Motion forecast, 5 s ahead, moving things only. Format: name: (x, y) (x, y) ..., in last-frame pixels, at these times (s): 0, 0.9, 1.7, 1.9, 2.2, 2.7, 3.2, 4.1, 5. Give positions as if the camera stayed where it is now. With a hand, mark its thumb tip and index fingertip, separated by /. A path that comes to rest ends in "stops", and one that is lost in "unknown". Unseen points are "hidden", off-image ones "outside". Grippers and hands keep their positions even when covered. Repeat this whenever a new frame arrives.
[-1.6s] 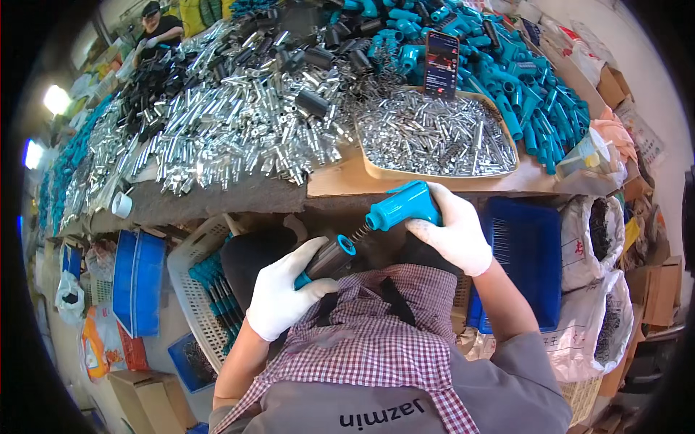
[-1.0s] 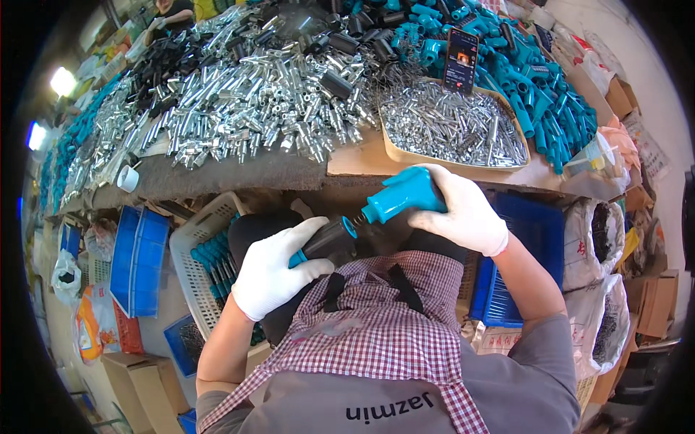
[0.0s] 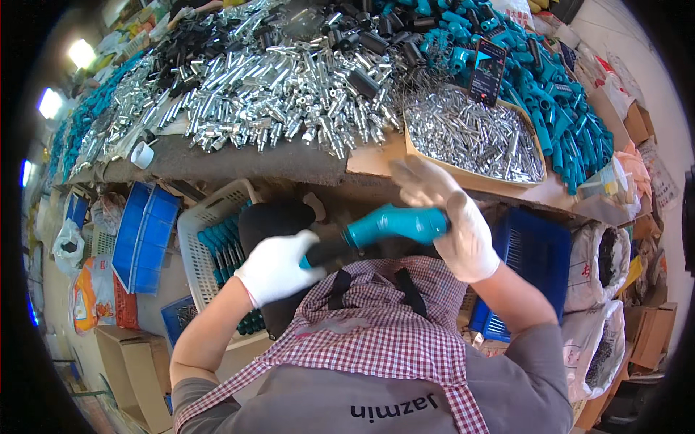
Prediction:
teal pistol-grip handle: (400, 224) (392, 266) (396, 273) (396, 274) (402, 277) (441, 250) (441, 255) (454, 253) (317, 270)
black and teal tool barrel with steel end: (326, 252) (328, 288) (347, 239) (367, 223) (363, 226) (362, 240) (375, 256) (379, 255) (360, 239)
silver stepped nozzle: hidden hidden hidden hidden (261, 113) (308, 220) (309, 240) (323, 242) (428, 192)
left hand: (326, 276)/(324, 246) (327, 282)/(322, 269) (329, 235)/(335, 211) (279, 117)/(281, 104) (268, 110)/(267, 105) (308, 213)/(306, 211) (319, 263)/(324, 240) (314, 259)/(325, 239) (332, 295)/(331, 243)
right hand: (448, 192)/(405, 175) (400, 200)/(376, 191) (342, 242)/(337, 234) (358, 234)/(348, 222) (357, 234)/(346, 204) (356, 254)/(351, 221) (360, 266)/(355, 246) (362, 265)/(360, 245) (408, 198)/(388, 199)

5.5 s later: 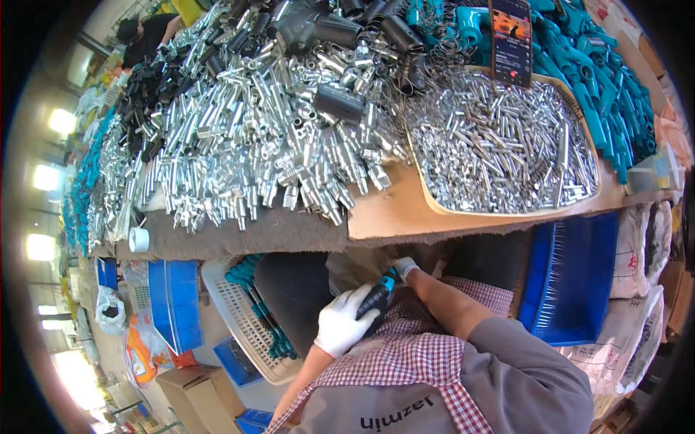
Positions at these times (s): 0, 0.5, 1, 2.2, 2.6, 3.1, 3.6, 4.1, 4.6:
black and teal tool barrel with steel end: (377, 295) (404, 269) (397, 275) (251, 298) hidden hidden hidden hidden hidden
left hand: (376, 314)/(367, 287) (413, 284)/(398, 266) (401, 281)/(390, 274) (254, 297)/(249, 288) (277, 230)/(274, 225) (313, 282)/(305, 285) (311, 301)/(313, 301) (283, 303)/(278, 300) unknown
right hand: (384, 255)/(383, 264) (397, 241)/(396, 248) (389, 247)/(389, 242) (420, 259)/(422, 256) (427, 265)/(423, 259) (411, 260)/(413, 257) outside unknown

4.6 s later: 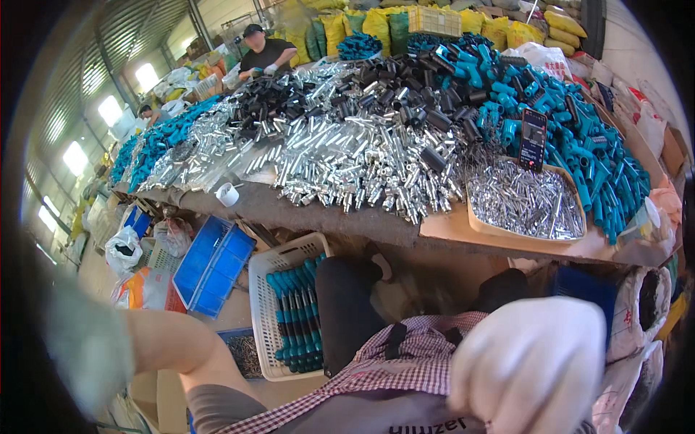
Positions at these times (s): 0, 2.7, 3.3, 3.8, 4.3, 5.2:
slotted steel tube: hidden hidden hidden hidden (418, 240) (437, 290)
slim steel cylinder: hidden hidden hidden hidden (398, 238) (421, 269)
left hand: (83, 294)/(78, 208) (189, 419)/(155, 408) (385, 139)/(391, 134) (361, 147)/(353, 145) (411, 249)/(412, 244) (445, 295)/(443, 270)
right hand: outside (417, 234)/(409, 225) (427, 218)/(422, 208) (421, 219)/(418, 210) (418, 259)/(416, 234) (449, 284)/(423, 283)

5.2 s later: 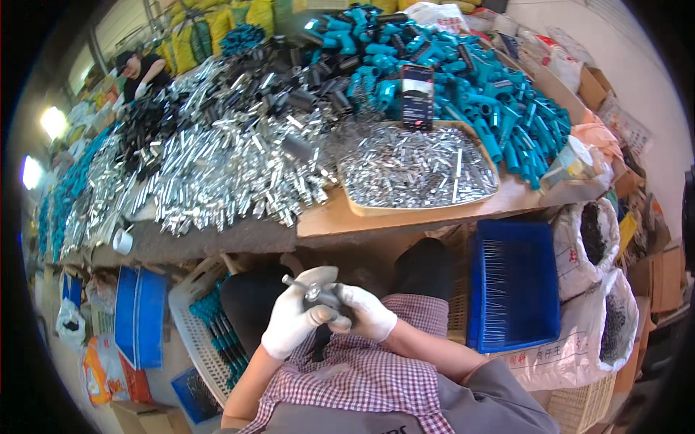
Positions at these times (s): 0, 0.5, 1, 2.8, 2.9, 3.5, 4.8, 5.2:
slotted steel tube: (329, 299) (309, 297) (299, 302) (282, 291) (285, 294) (255, 271) (326, 299) (328, 298)
left hand: (330, 311)/(330, 275) (298, 303)/(289, 282) (285, 305)/(269, 278) (268, 288)/(257, 271) (267, 288)/(257, 270) (211, 278)/(213, 254) (323, 313)/(322, 296) (324, 310)/(324, 294)
right hand: (342, 287)/(316, 292) (439, 171)/(437, 166) (347, 158)/(342, 156) (339, 56)/(344, 56) (341, 54)/(345, 54) (344, 259)/(339, 239) (496, 292)/(494, 288) (485, 265)/(482, 263)

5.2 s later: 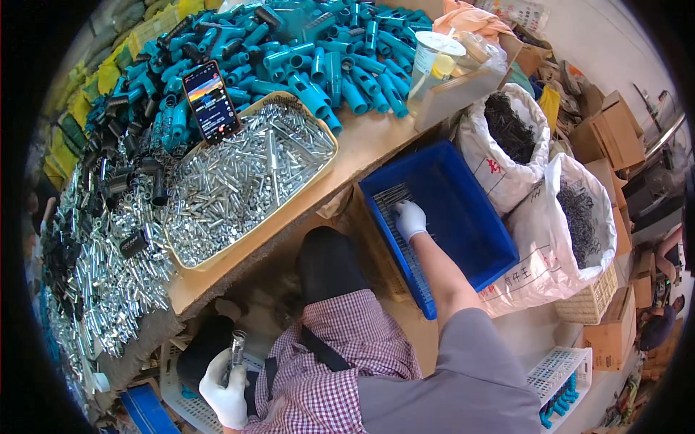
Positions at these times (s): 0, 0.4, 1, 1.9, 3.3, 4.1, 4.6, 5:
slotted steel tube: (236, 354) (242, 350) (234, 343) (206, 391) (241, 383) (232, 367) (230, 373) (225, 381)
wire coil spring: hidden hidden (238, 313) (201, 363) hidden (236, 341) (236, 344) (229, 356)
thin steel rod: hidden hidden (286, 311) (225, 327) hidden hidden hidden hidden
teal plastic sleeve with slot: hidden hidden hidden hidden hidden hidden (292, 136) (251, 345)
left hand: (237, 368)/(231, 351) (245, 365)/(238, 350) (248, 364)/(227, 337) (216, 403)/(200, 384) (255, 389)/(242, 371) (235, 383)/(228, 369) (239, 387)/(226, 371) (236, 395)/(222, 376)
right hand: (399, 215)/(395, 213) (392, 210)/(390, 209) (301, 299)/(295, 285) (240, 322)/(238, 315) (229, 354)/(218, 356) (318, 90)/(334, 74) (288, 160)/(290, 133) (256, 346)/(247, 322)

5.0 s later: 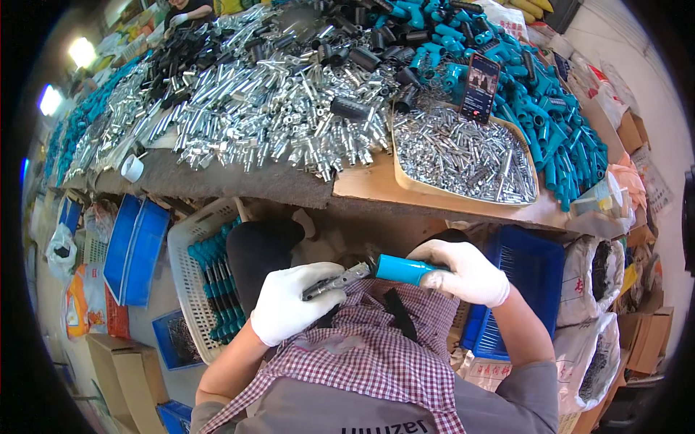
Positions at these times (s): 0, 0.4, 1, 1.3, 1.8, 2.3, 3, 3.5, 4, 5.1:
slotted steel tube: (338, 281) (326, 297) (367, 290) (388, 286) (361, 274) hidden hidden hidden (359, 273) hidden
teal plastic sleeve with slot: (408, 271) (365, 292) (361, 309) (386, 288) (359, 276) (330, 292) (348, 295) (343, 291) (359, 274) (346, 276)
left hand: (340, 300)/(337, 275) (345, 320)/(341, 282) (367, 329)/(370, 287) (378, 311)/(380, 278) (354, 303)/(351, 266) (339, 305)/(335, 279) (340, 314)/(344, 284) (344, 307)/(349, 279) (343, 298)/(346, 262) (337, 291)/(340, 234)
right hand: (426, 275)/(415, 252) (376, 301)/(368, 269) (367, 306)/(356, 282) (396, 235)/(389, 221) (454, 150)/(457, 147) (352, 291)/(351, 285) (360, 310)/(363, 293) (345, 292)/(358, 286) (425, 155)/(431, 150) (348, 268)/(348, 259)

